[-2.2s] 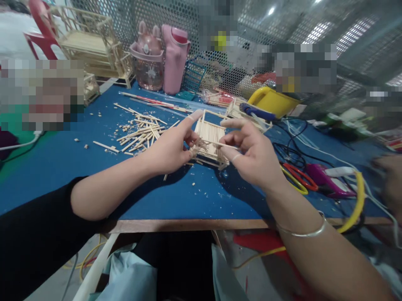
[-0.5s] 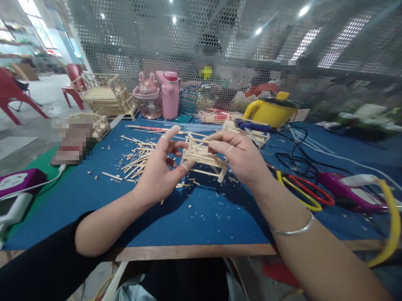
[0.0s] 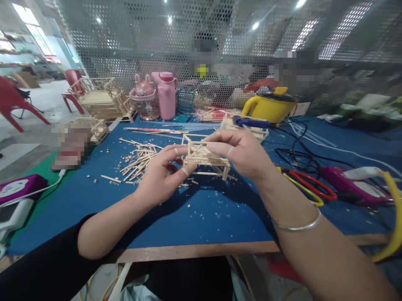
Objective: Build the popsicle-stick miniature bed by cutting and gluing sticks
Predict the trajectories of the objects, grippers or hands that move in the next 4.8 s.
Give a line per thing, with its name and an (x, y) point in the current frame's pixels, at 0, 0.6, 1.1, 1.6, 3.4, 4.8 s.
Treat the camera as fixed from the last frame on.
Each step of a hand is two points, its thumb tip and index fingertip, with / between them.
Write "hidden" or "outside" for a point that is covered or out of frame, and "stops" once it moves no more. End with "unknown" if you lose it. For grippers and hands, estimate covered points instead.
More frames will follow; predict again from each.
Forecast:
miniature wooden stick bed: (206, 156) (205, 157) (205, 157) (206, 158) (202, 151) (200, 148)
blue hot glue gun: (251, 123) (251, 123) (251, 123) (251, 123) (242, 122) (259, 119)
left hand: (194, 164)/(196, 155) (196, 167)/(199, 156) (197, 165)/(198, 152) (197, 164)/(193, 152) (190, 154)/(191, 151) (187, 153)/(187, 149)
right hand: (205, 146)/(202, 146) (203, 148)/(202, 149) (200, 148)/(200, 151) (206, 142)/(201, 135) (241, 127)/(241, 124) (246, 137)/(240, 130)

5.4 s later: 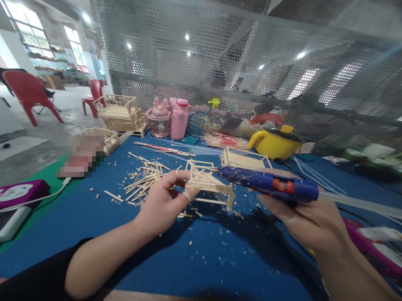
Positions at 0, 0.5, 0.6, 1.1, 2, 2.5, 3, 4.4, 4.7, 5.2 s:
blue hot glue gun: (270, 184) (268, 184) (268, 184) (274, 183) (264, 189) (286, 183) (278, 182) (294, 160) (262, 161) (259, 163)
left hand: (198, 187)/(197, 181) (198, 188)/(197, 181) (198, 188)/(197, 181) (198, 189)/(197, 180) (198, 189)/(198, 181) (197, 189)/(197, 181) (197, 187)/(196, 180) (193, 180)/(195, 174) (191, 176)/(194, 171) (187, 169)/(182, 176)
right hand: (258, 193)/(252, 174) (254, 192)/(249, 175) (254, 193)/(250, 175) (255, 190)/(253, 175) (251, 197)/(244, 178) (259, 191)/(259, 173) (257, 189)/(256, 174) (274, 167)/(259, 171) (264, 157)/(250, 159) (260, 158)/(245, 165)

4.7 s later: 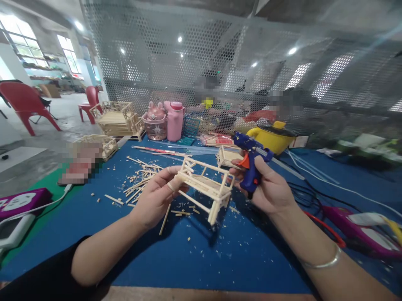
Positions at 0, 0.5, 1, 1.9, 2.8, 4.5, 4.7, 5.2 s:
miniature wooden stick bed: (205, 186) (207, 187) (208, 184) (204, 209) (207, 214) (204, 208) (204, 206) (203, 202)
blue hot glue gun: (251, 157) (255, 161) (259, 163) (262, 177) (235, 182) (267, 142) (261, 149) (249, 147)
left hand: (184, 175)/(188, 171) (182, 169)/(178, 176) (193, 183)/(184, 169) (184, 175)/(187, 181) (184, 177)/(184, 188) (183, 174)/(182, 183) (182, 174)/(186, 181) (181, 170)/(184, 181)
right hand: (253, 153)/(240, 156) (249, 155)/(236, 161) (252, 156)/(240, 157) (249, 174)/(242, 170) (238, 186)/(229, 176) (263, 152)/(260, 146) (258, 156)/(255, 151) (245, 155)/(244, 147)

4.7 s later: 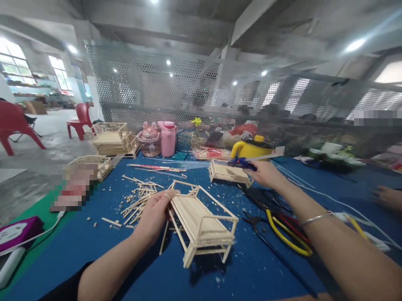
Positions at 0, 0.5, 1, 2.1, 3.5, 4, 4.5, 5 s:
miniature wooden stick bed: (200, 221) (197, 217) (194, 211) (185, 195) (184, 190) (191, 197) (205, 195) (211, 207)
left hand: (178, 191)/(182, 198) (177, 187)/(180, 198) (173, 185)/(175, 194) (163, 178)/(162, 189) (160, 177)/(162, 182) (166, 181)/(169, 181) (180, 188)/(181, 187) (181, 213)/(183, 206)
right hand: (243, 169)/(241, 164) (233, 167)/(231, 159) (236, 166)/(241, 162) unknown

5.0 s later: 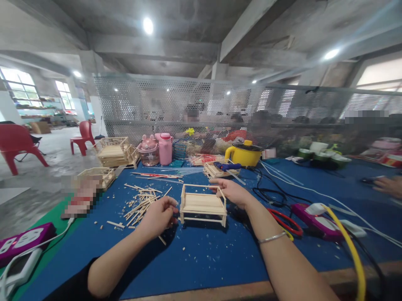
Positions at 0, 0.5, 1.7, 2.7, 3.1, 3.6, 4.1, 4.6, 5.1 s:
miniature wooden stick bed: (203, 205) (204, 207) (196, 197) (193, 198) (193, 198) (193, 199) (195, 194) (200, 191) (200, 188)
left hand: (176, 212)/(178, 206) (178, 210)/(176, 203) (181, 205)/(177, 189) (159, 189)/(162, 190) (153, 191)/(154, 200) (159, 205)/(160, 205) (157, 194)/(158, 199) (163, 186)/(163, 192) (187, 215)/(184, 198)
right hand: (216, 196)/(207, 184) (219, 186)/(217, 179) (212, 189)/(211, 184) (219, 175)/(217, 185) (209, 194)/(209, 197) (198, 220)/(202, 210) (200, 216)/(200, 200) (208, 197)/(207, 194) (210, 192)/(208, 189)

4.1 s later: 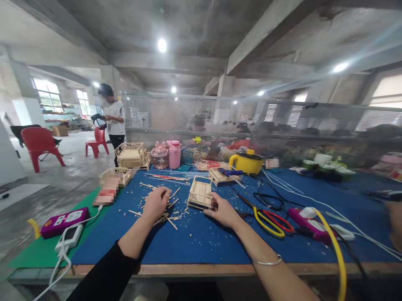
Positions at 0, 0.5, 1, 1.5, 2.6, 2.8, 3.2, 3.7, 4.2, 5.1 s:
miniature wooden stick bed: (200, 193) (205, 190) (205, 188) (206, 187) (198, 189) stops
left hand: (169, 190)/(169, 195) (175, 184)/(174, 189) (193, 210)/(191, 196) (175, 191)/(173, 197) (189, 200)/(184, 186) (189, 196)/(183, 185) (189, 195)/(183, 181) (172, 191)/(174, 184) (164, 201)/(160, 204) (167, 206)/(171, 207)
right hand: (205, 211)/(205, 198) (212, 195)/(211, 193) (213, 191)/(212, 189) (214, 191)/(212, 190) (205, 200)/(206, 196) (206, 196)/(204, 195) (207, 194)/(205, 193) (216, 203)/(210, 191) (222, 199)/(216, 198) (215, 192)/(216, 189)

